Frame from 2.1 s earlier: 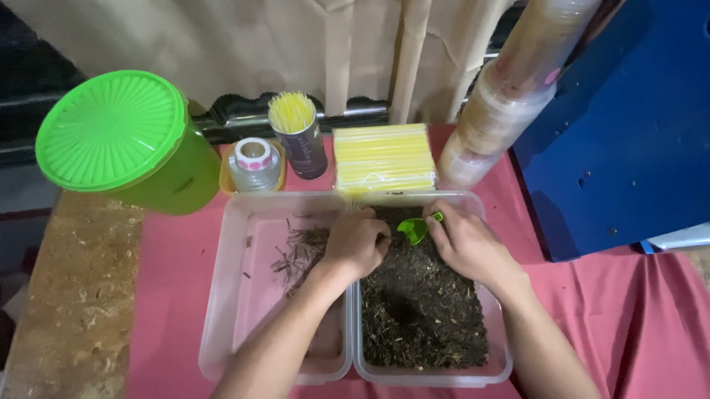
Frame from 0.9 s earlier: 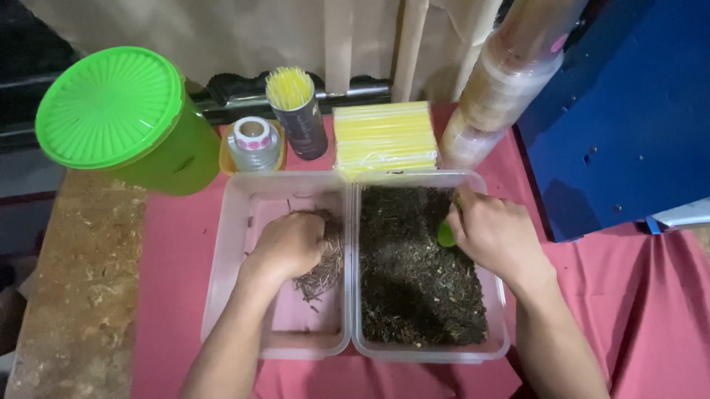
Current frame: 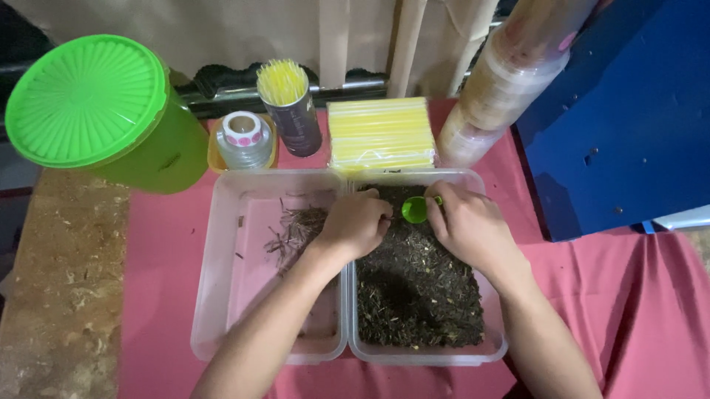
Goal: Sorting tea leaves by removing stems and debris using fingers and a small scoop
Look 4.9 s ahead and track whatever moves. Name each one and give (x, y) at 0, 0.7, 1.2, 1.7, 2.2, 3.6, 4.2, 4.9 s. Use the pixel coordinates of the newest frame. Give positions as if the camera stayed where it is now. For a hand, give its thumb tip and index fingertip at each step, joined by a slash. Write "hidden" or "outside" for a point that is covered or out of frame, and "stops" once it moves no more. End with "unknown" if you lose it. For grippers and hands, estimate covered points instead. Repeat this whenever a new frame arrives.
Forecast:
small green plastic scoop: (417, 208) (418, 210) (417, 217) (424, 216) (419, 225) (403, 228) (463, 252) (464, 261)
left hand: (387, 219)/(387, 219) (386, 215)/(388, 211) (336, 223)/(342, 221) (353, 200)/(356, 195) (337, 267)/(319, 225) (338, 258)/(324, 216) (383, 209)/(381, 210) (384, 208)/(381, 211)
right hand: (430, 204)/(432, 199) (429, 205)/(431, 201) (435, 218)/(430, 211) (438, 223)/(431, 214) (434, 229)/(421, 220) (423, 228)/(409, 223) (462, 219)/(469, 222) (453, 214)/(467, 222)

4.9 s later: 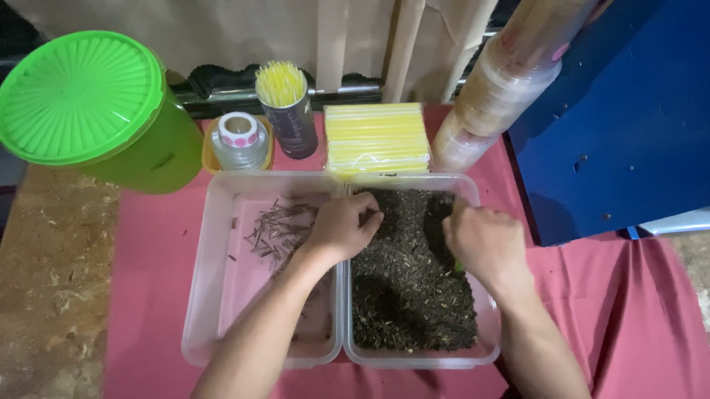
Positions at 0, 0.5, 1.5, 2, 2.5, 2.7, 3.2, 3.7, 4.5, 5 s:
small green plastic scoop: (458, 266) (417, 257) (418, 249) (433, 222) (435, 279) (421, 259) (411, 226) (423, 259) (405, 235) (400, 237)
left hand: (380, 212)/(376, 216) (379, 206)/(377, 211) (377, 204)/(374, 209) (374, 216)/(377, 212) (375, 217)/(377, 214) (376, 216)/(376, 212) (376, 214)/(378, 213) (379, 229)/(380, 226) (380, 226)/(379, 229) (381, 221)/(374, 228)
right hand: (447, 220)/(461, 227) (407, 231)/(416, 244) (407, 226)/(416, 230) (432, 210)/(438, 207) (421, 242)/(422, 246) (413, 234)/(415, 235) (421, 215)/(423, 211) (422, 231)/(424, 238) (422, 206)/(420, 212) (415, 231)/(403, 224)

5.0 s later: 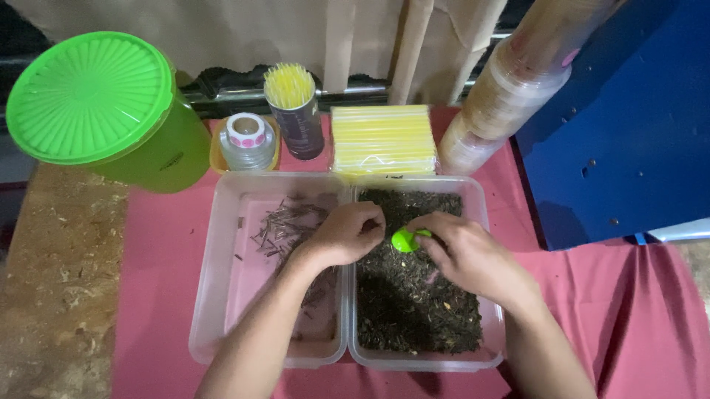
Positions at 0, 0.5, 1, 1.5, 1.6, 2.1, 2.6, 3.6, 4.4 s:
small green plastic scoop: (406, 239) (414, 257) (415, 245) (417, 257) (414, 260) (416, 239) (426, 246) (422, 225) (428, 234)
left hand: (387, 222)/(380, 230) (390, 228)/(384, 231) (390, 235)/(395, 229) (387, 239)/(391, 230) (387, 240)/(391, 231) (391, 235)/(390, 232) (382, 269)/(386, 256) (385, 253)/(387, 251) (405, 237)/(405, 233)
right hand: (421, 234)/(409, 227) (422, 239)/(420, 244) (422, 228)/(419, 224) (420, 237)/(418, 237) (416, 234)/(414, 235) (432, 217)/(431, 220) (437, 225)/(432, 228) (436, 222)/(426, 214) (442, 226)/(433, 218)

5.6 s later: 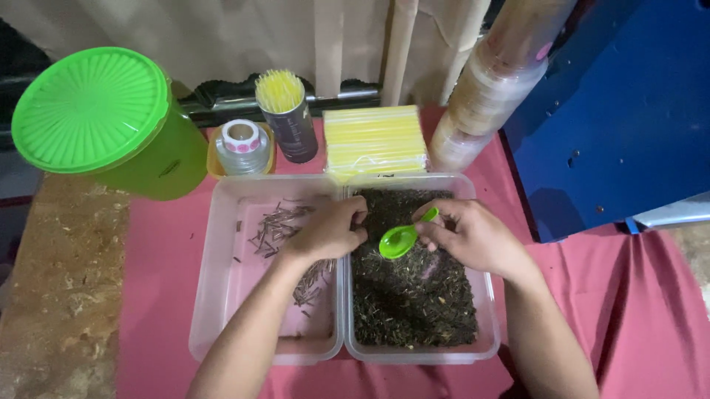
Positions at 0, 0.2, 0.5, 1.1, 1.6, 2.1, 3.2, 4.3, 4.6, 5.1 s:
small green plastic scoop: (403, 238) (408, 240) (381, 290) (384, 261) (408, 232) (397, 247) (440, 249) (440, 216) (428, 235) (412, 229)
left hand: (366, 230)/(360, 222) (360, 237)/(354, 228) (353, 236)/(357, 227) (352, 237)/(352, 229) (361, 236)/(360, 226) (361, 235)/(364, 226) (372, 234)/(375, 217) (367, 239)/(362, 229) stops
right hand: (420, 225)/(414, 223) (420, 220)/(419, 235) (389, 255)/(391, 271) (386, 243)/(389, 252) (420, 209)/(417, 222) (411, 220)/(406, 235) (440, 229)/(435, 226) (444, 204)/(454, 201) (425, 220)/(428, 220) (428, 223)/(422, 218)

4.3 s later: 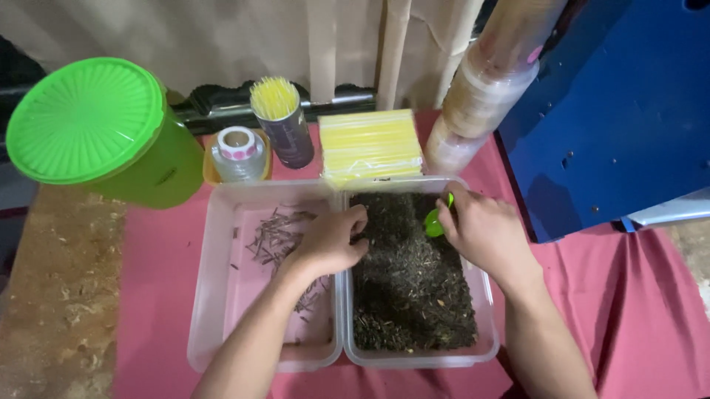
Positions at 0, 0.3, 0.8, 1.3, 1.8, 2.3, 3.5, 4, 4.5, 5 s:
small green plastic scoop: (436, 221) (424, 240) (409, 234) (402, 252) (381, 321) (376, 306) (420, 231) (422, 235) (435, 228) (403, 233)
left hand: (365, 245)/(359, 235) (364, 247)/(355, 238) (363, 243)/(357, 236) (366, 236)/(357, 232) (363, 245)/(357, 245) (359, 245)/(356, 242) (366, 234)/(361, 234) (377, 240)/(375, 230) (366, 227)/(371, 221) (366, 243)/(360, 236)
right hand: (440, 208)/(450, 205) (422, 224)/(425, 224) (424, 228)/(418, 223) (404, 226)/(411, 247) (380, 294)/(384, 316) (367, 290)/(371, 304) (434, 206)/(434, 226) (436, 213)/(434, 231) (447, 205)/(446, 219) (419, 234)/(414, 224)

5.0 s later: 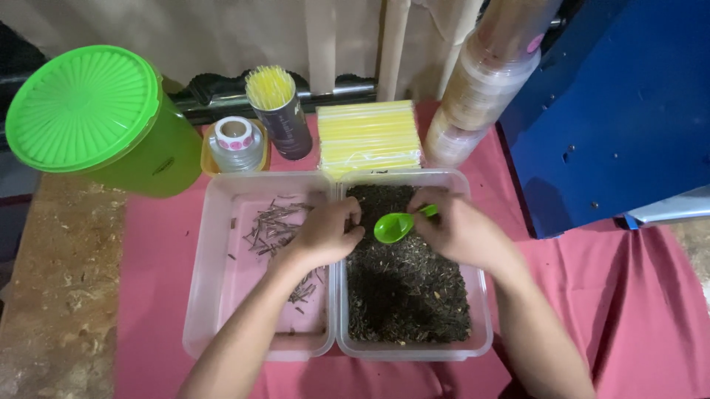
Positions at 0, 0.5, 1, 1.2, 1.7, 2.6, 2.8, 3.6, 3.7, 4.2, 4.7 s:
small green plastic scoop: (398, 225) (409, 227) (407, 222) (412, 216) (441, 236) hidden hidden (417, 203) (411, 214) (412, 235) (401, 241)
left hand: (362, 234)/(356, 227) (359, 234)/(356, 229) (357, 260)/(357, 254) (358, 255)/(353, 253) (363, 249)/(359, 245) (372, 230)/(369, 227) (368, 248)/(367, 237) (371, 241)/(367, 240) (372, 239)/(366, 238) (375, 234)/(372, 231) (377, 232)/(376, 224)
right hand: (414, 225)/(410, 215) (421, 219)/(418, 212) (417, 217)/(416, 209) (427, 212)/(424, 204) (446, 214)/(454, 218) (435, 219)/(443, 220) (423, 218)/(434, 231) (430, 211)/(428, 201) (423, 217)/(420, 215) (426, 225)/(431, 233) (410, 227)/(409, 234)

